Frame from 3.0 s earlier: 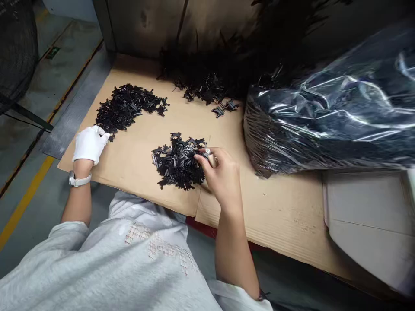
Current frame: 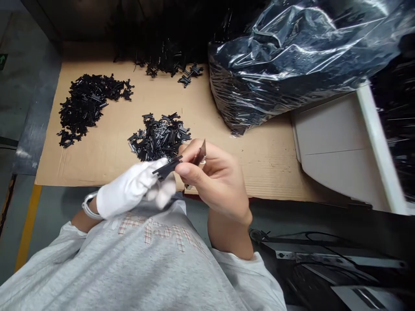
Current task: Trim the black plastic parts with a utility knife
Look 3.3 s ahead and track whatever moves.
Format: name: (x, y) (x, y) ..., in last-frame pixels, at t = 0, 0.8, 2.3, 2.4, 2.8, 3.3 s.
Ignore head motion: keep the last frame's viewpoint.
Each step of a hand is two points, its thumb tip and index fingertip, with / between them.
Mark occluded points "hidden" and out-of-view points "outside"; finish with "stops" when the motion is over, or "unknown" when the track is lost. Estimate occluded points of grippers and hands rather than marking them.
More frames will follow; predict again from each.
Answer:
small utility knife: (199, 158) (182, 165) (186, 138) (183, 171) (172, 169) (191, 159)
black plastic part: (168, 168) (156, 161) (173, 132) hidden hidden hidden
black plastic part: hidden hidden (66, 132) (65, 133) (46, 127) (164, 152)
right hand: (163, 163)/(177, 174) (167, 169)/(156, 152) (172, 138)/(174, 137) (167, 168)/(167, 161) (166, 170)/(165, 169) (160, 154)/(158, 152)

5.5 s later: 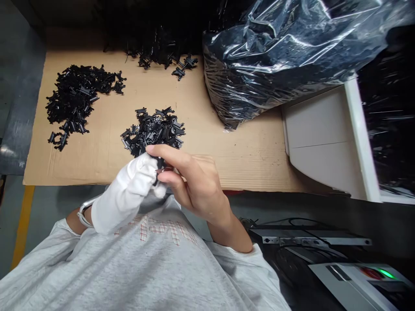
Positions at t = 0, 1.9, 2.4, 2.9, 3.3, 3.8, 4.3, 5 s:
small utility knife: (170, 172) (192, 156) (191, 155) (176, 172) (191, 162) (173, 127) (186, 126) (193, 156)
black plastic part: (160, 168) (157, 166) (159, 163) (157, 168) (157, 168) (157, 130) hidden hidden
black plastic part: hidden hidden hidden hidden hidden hidden (87, 126) (158, 142)
right hand: (154, 175)/(140, 155) (165, 157)/(162, 159) (172, 153)/(162, 156) (162, 177)/(154, 162) (172, 164)/(164, 150) (155, 129)/(160, 134) (165, 124)/(167, 125) (163, 141)/(161, 141)

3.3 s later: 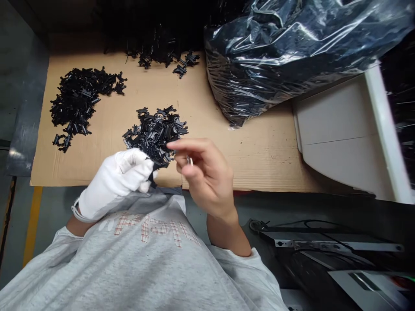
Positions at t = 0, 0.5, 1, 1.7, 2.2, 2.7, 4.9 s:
small utility knife: (189, 162) (174, 126) (187, 124) (193, 155) (163, 170) (159, 173) (180, 165)
black plastic part: (156, 168) (157, 130) hidden hidden hidden hidden hidden
black plastic part: hidden hidden (88, 128) (156, 141) (146, 153) (150, 168) (147, 167)
left hand: (160, 162)/(145, 175) (83, 138)/(84, 138) (92, 131)/(91, 132) (141, 133)/(150, 132) unknown
right hand: (170, 164)/(162, 149) (155, 128)/(161, 133) (165, 123)/(167, 124) (161, 141)/(160, 141) (143, 170)/(144, 160) (147, 182)/(140, 148) (151, 164)/(144, 157)

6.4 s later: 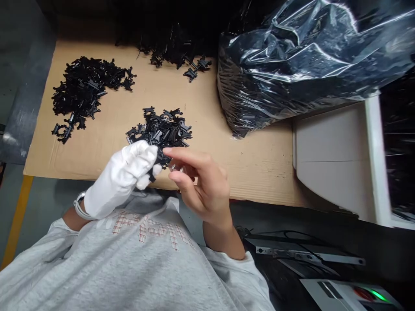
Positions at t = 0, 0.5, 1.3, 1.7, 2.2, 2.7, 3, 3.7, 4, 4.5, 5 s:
small utility knife: (184, 170) (188, 167) (186, 129) (163, 153) (173, 161) (160, 173) (158, 178) (160, 180) (159, 182) (186, 164) (179, 155)
black plastic part: (158, 162) (159, 161) (171, 125) hidden hidden hidden hidden hidden hidden hidden hidden
black plastic part: hidden hidden (82, 123) (128, 136) (150, 152) (155, 166) (155, 172) (156, 177) (155, 174) (151, 168) (148, 164)
left hand: (158, 151)/(147, 165) (165, 153)/(146, 170) (90, 126)/(88, 132) (132, 130)/(127, 147) (150, 145)/(143, 167) (155, 168)/(151, 180) (158, 161)/(149, 191) unknown
right hand: (166, 174)/(158, 154) (162, 168)/(161, 152) (167, 125)/(173, 125) (136, 151)/(135, 140) (154, 161)/(146, 141) (148, 177)/(136, 145) (148, 183)/(133, 154) (152, 185)/(131, 159) (152, 191)/(131, 150) (184, 174)/(161, 143) (149, 155)/(159, 164)

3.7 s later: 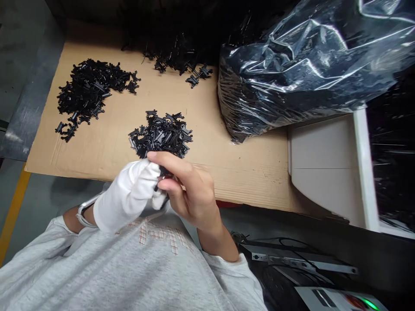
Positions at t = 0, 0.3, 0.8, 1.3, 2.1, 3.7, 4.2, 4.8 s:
small utility knife: (166, 178) (165, 179) (191, 164) (183, 155) (187, 132) (163, 180) (162, 179) (188, 163)
black plastic part: (161, 175) (160, 172) (156, 167) (153, 163) (175, 132) hidden hidden hidden
black plastic part: hidden hidden hidden hidden (66, 129) (157, 174) (156, 176) (155, 165)
right hand: (158, 183)/(139, 157) (158, 187)/(139, 148) (189, 173)/(167, 142) (155, 154)/(163, 163) (171, 126)/(178, 130) (151, 186)/(135, 155) (153, 186)/(135, 162) (161, 157)/(156, 157)

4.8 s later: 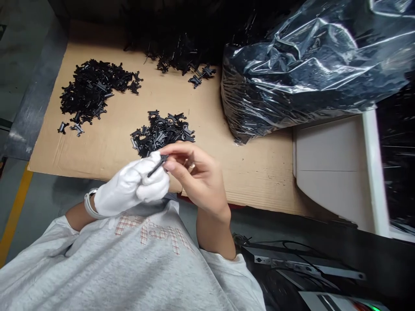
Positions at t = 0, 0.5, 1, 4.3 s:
small utility knife: (191, 164) (191, 139) (191, 133) (194, 153)
black plastic part: (158, 166) (172, 137) hidden hidden
black plastic part: (77, 130) (77, 130) (77, 128) (161, 160)
left hand: (165, 151)/(143, 183) (111, 139)/(110, 138) (86, 133)/(82, 139) unknown
right hand: (163, 158)/(159, 158) (168, 135)/(174, 144) (173, 130)/(177, 131) (164, 149)/(172, 159)

